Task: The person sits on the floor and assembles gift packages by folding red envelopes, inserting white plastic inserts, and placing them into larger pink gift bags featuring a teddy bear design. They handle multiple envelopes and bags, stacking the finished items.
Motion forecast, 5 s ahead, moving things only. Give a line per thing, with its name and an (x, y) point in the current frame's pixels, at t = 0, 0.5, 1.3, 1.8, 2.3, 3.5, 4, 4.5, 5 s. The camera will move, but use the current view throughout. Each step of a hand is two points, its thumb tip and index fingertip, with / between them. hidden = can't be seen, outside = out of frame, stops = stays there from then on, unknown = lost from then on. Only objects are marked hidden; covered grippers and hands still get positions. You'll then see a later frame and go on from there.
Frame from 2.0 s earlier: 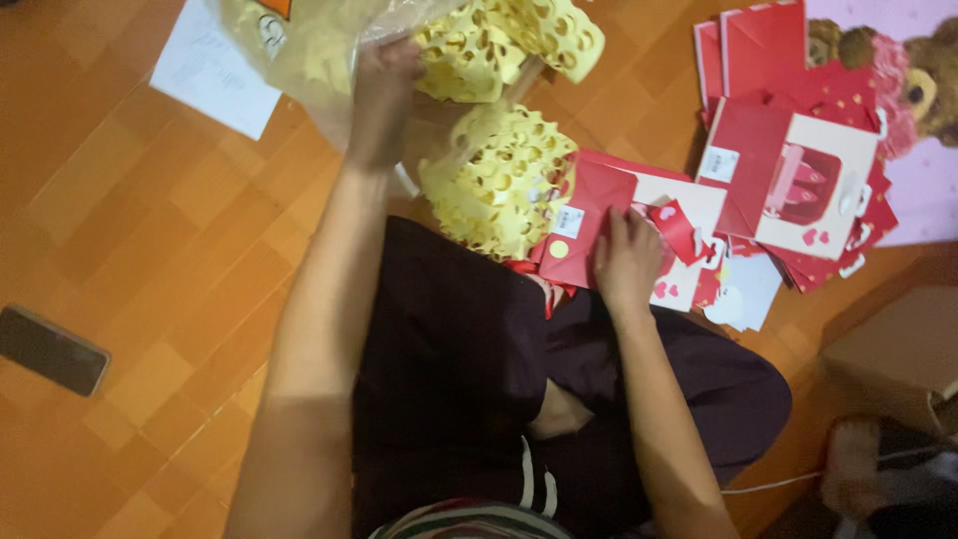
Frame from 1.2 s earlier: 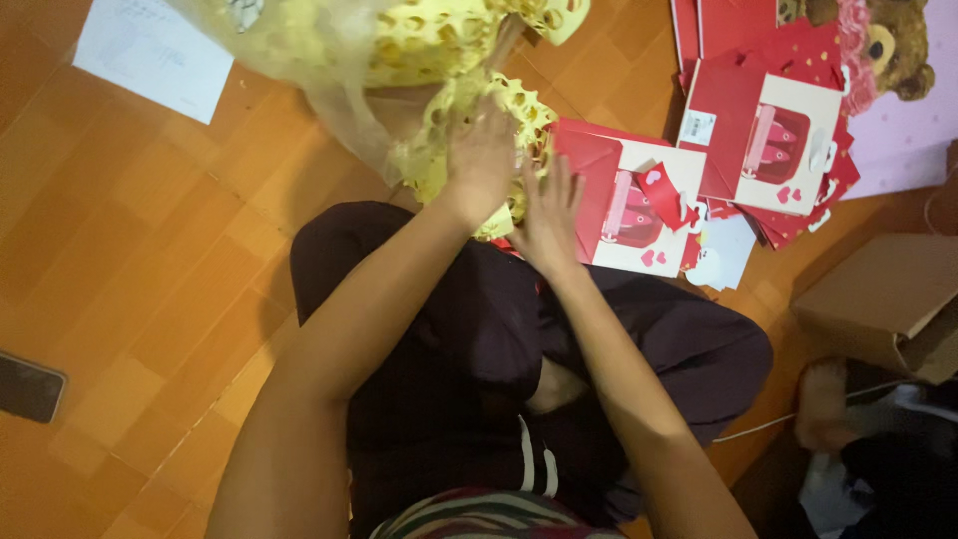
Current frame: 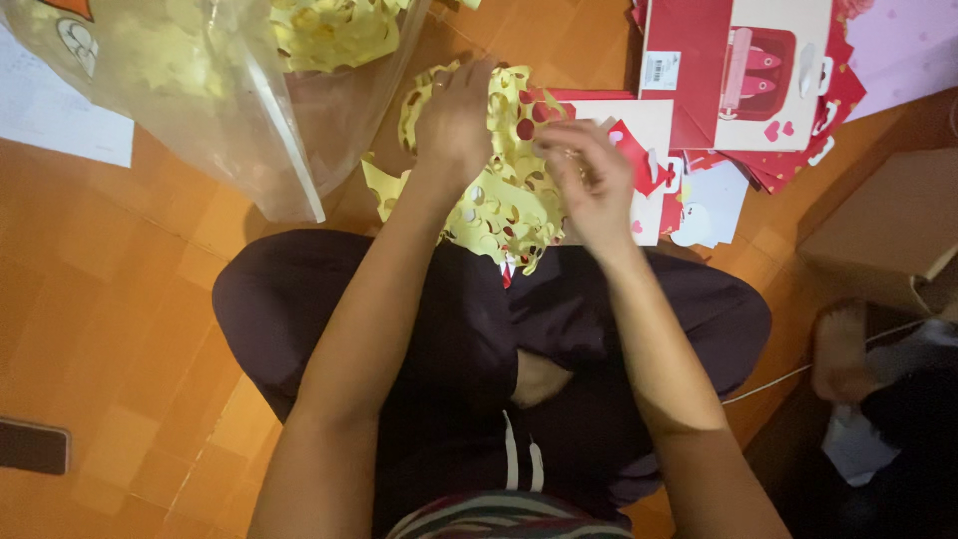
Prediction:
yellow perforated sticker sheet: (482, 172) (531, 182) (390, 132) (431, 108) stops
small round yellow sticker: hidden (542, 141) (578, 151) (579, 170) (574, 154) (563, 155) hidden hidden hidden
left hand: (480, 117)/(490, 52) (527, 136)/(557, 120) (321, 81)/(345, 52) (516, 125)/(523, 72) (565, 165)/(569, 149) (563, 137)/(558, 152) (532, 204)/(536, 195) (532, 252)/(555, 204) (533, 253)/(554, 204)
right hand: (558, 153)/(548, 138) (543, 172)/(568, 143) (588, 153)/(584, 149) (585, 170)/(582, 151) (584, 161)/(584, 143) (574, 156)/(581, 147) (609, 152)/(590, 176) (589, 163)/(580, 178) (586, 160)/(576, 178)

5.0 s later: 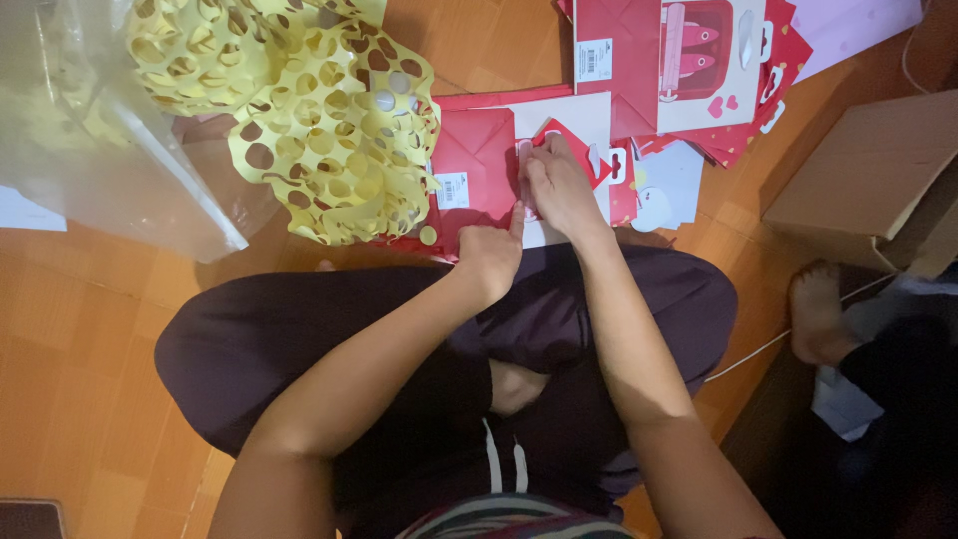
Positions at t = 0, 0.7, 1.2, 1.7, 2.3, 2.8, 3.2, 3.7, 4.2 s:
left hand: (499, 255)/(514, 201) (501, 250)/(512, 194) (499, 240)/(504, 185) (497, 239)/(503, 183) (506, 235)/(508, 179) stops
right hand: (532, 156)/(527, 175) (529, 153)/(529, 179) (530, 155)/(530, 175) (529, 158)/(527, 166) (528, 170)/(526, 171) stops

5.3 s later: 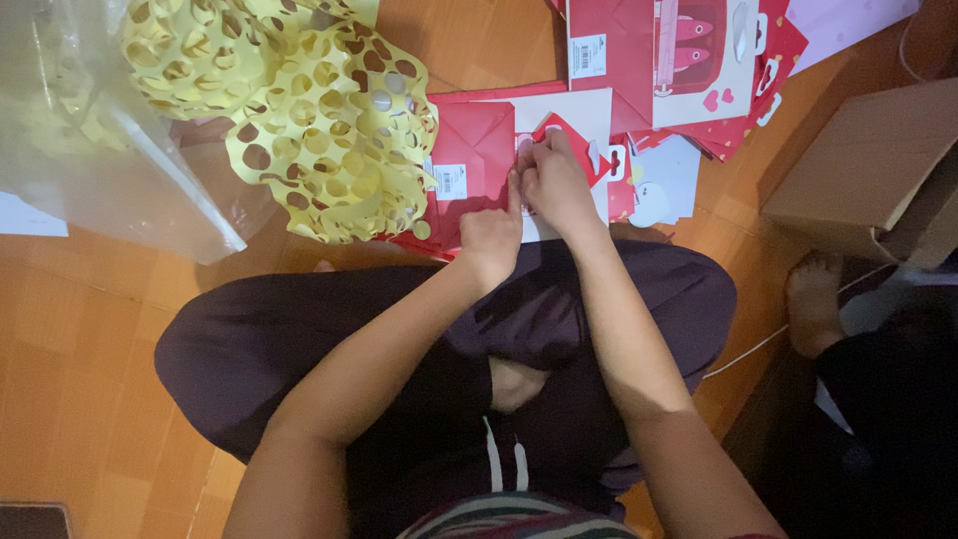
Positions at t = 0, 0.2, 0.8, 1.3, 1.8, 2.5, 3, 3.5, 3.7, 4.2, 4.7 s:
red and white gift bag with heart tag: (519, 169) (519, 169) (519, 169) (519, 169) (525, 160) (522, 161) (506, 164) (634, 107) (655, 88) (671, 86) (695, 64)
stack of small red gift bags: (674, 49) (674, 49) (674, 49) (674, 49) (674, 49) (674, 49) (674, 49) (674, 49) (674, 49) (674, 49) outside
left hand: (502, 238)/(506, 173) (501, 234)/(505, 170) (504, 234)/(510, 183) (503, 290)/(506, 286) (518, 238)/(511, 167) (517, 242)/(513, 166) (514, 182)/(460, 136) (496, 159)/(454, 131) (528, 165)/(499, 125) (660, 65)/outside (755, 15)/outside
right hand: (532, 167)/(527, 164) (534, 169)/(527, 165) (539, 168)/(529, 164) (571, 167)/(567, 126) (584, 188)/(629, 147) (597, 149)/(601, 135) (561, 187)/(596, 138) (755, 129)/(791, 89) (750, 124)/(778, 94) (750, 63)/(781, 63) (622, 122)/(625, 123)

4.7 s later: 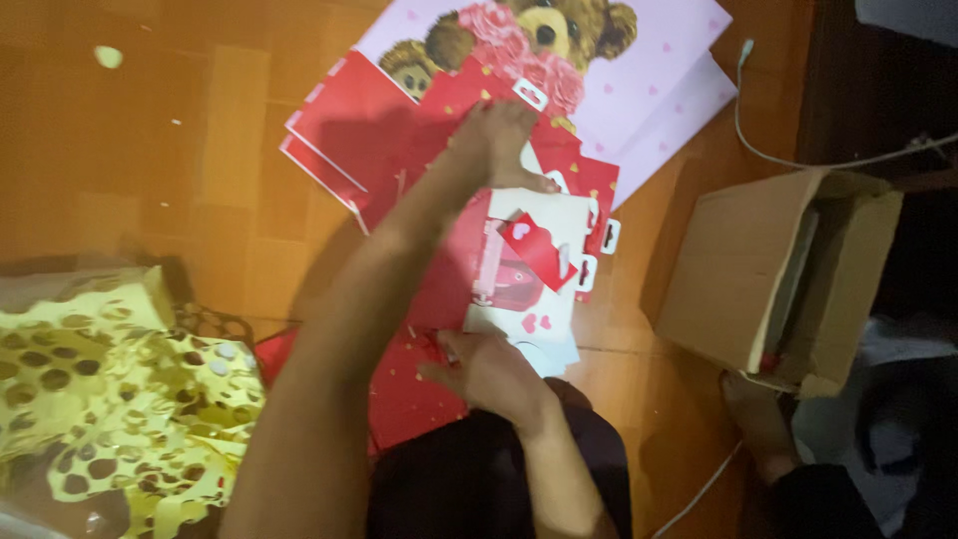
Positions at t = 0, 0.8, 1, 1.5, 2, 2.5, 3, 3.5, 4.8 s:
red and white gift bag with heart tag: (501, 262) (488, 224) (471, 199) (486, 202) (473, 297) (388, 477) (375, 496) (350, 525) outside
stack of small red gift bags: (494, 187) (491, 190) (476, 158) (488, 174) (464, 220) (398, 373) (385, 418) (374, 434) (337, 491)
left hand: (546, 192)/(531, 116) (491, 189)/(483, 167) (444, 147)/(443, 132) (465, 170)/(452, 141) (446, 268)/(413, 192) (337, 484)/(323, 476) (418, 471)/(386, 438) (407, 475)/(373, 432) outside/(98, 529)
right hand: (427, 370)/(445, 351) (458, 312)/(475, 326) (493, 288)/(498, 290) (512, 265)/(546, 245) (551, 268)/(656, 231) (488, 400)/(530, 308) (505, 371)/(528, 310) (481, 447)/(461, 348) (477, 453)/(465, 384)

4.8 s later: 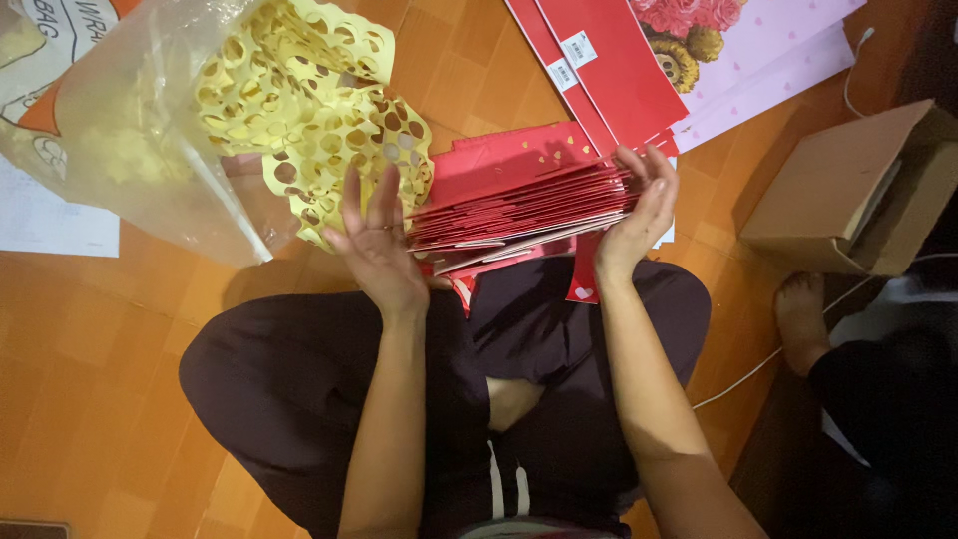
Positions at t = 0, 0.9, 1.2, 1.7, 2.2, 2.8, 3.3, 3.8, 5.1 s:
red and white gift bag with heart tag: (524, 243) (530, 243) (527, 230) (528, 221) (523, 278) stops
stack of small red gift bags: (519, 213) (523, 206) (527, 211) (512, 199) stops
large pink teddy bear gift bags: (681, 42) (681, 42) (681, 42) (681, 42) (674, 19) (675, 23) (828, 19) (523, 170) (391, 60)
left hand: (326, 229)/(363, 160) (413, 263)/(415, 228) (394, 224)/(425, 189) (450, 158)/(405, 144) (539, 220)/(531, 169) (528, 234)/(534, 171) (576, 201)/(544, 146) (436, 235)/(430, 222) (115, 176)/(56, 147)
right hand: (661, 183)/(646, 151) (659, 179)/(649, 120) (675, 156)/(634, 171) (546, 89)/(552, 107) (547, 104)/(597, 45) (579, 88)/(588, 69) outside (472, 332)/(469, 280) (599, 198)/(600, 191)

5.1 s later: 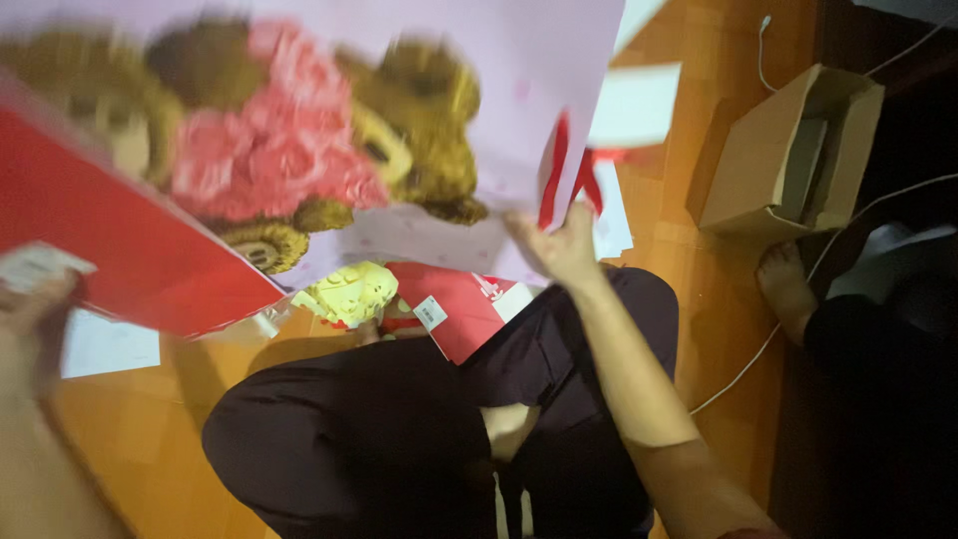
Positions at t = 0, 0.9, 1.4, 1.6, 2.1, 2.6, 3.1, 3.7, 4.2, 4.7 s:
large pink teddy bear gift bags: (284, 150) (183, 299) (200, 293) (189, 287) (189, 283) (158, 302) (216, 286) (236, 274) (306, 238) (344, 250)
left hand: (77, 297)/(24, 283) (508, 285)/(478, 152) (474, 249)/(510, 150) (465, 265)/(498, 199) (465, 312)/(463, 267) (468, 317)/(466, 273) (476, 311)/(468, 277) (460, 253)/(400, 222) (495, 149)/(500, 101) (525, 282)/(476, 228)
right hand: (517, 222)/(519, 216) (562, 277)/(594, 218) (538, 236)/(541, 224) (539, 242)/(539, 231) (533, 236)/(541, 233) (598, 287)/(557, 263) (556, 328)/(492, 248) (481, 288)/(477, 260) (500, 226)/(502, 227) (529, 220)/(523, 237)

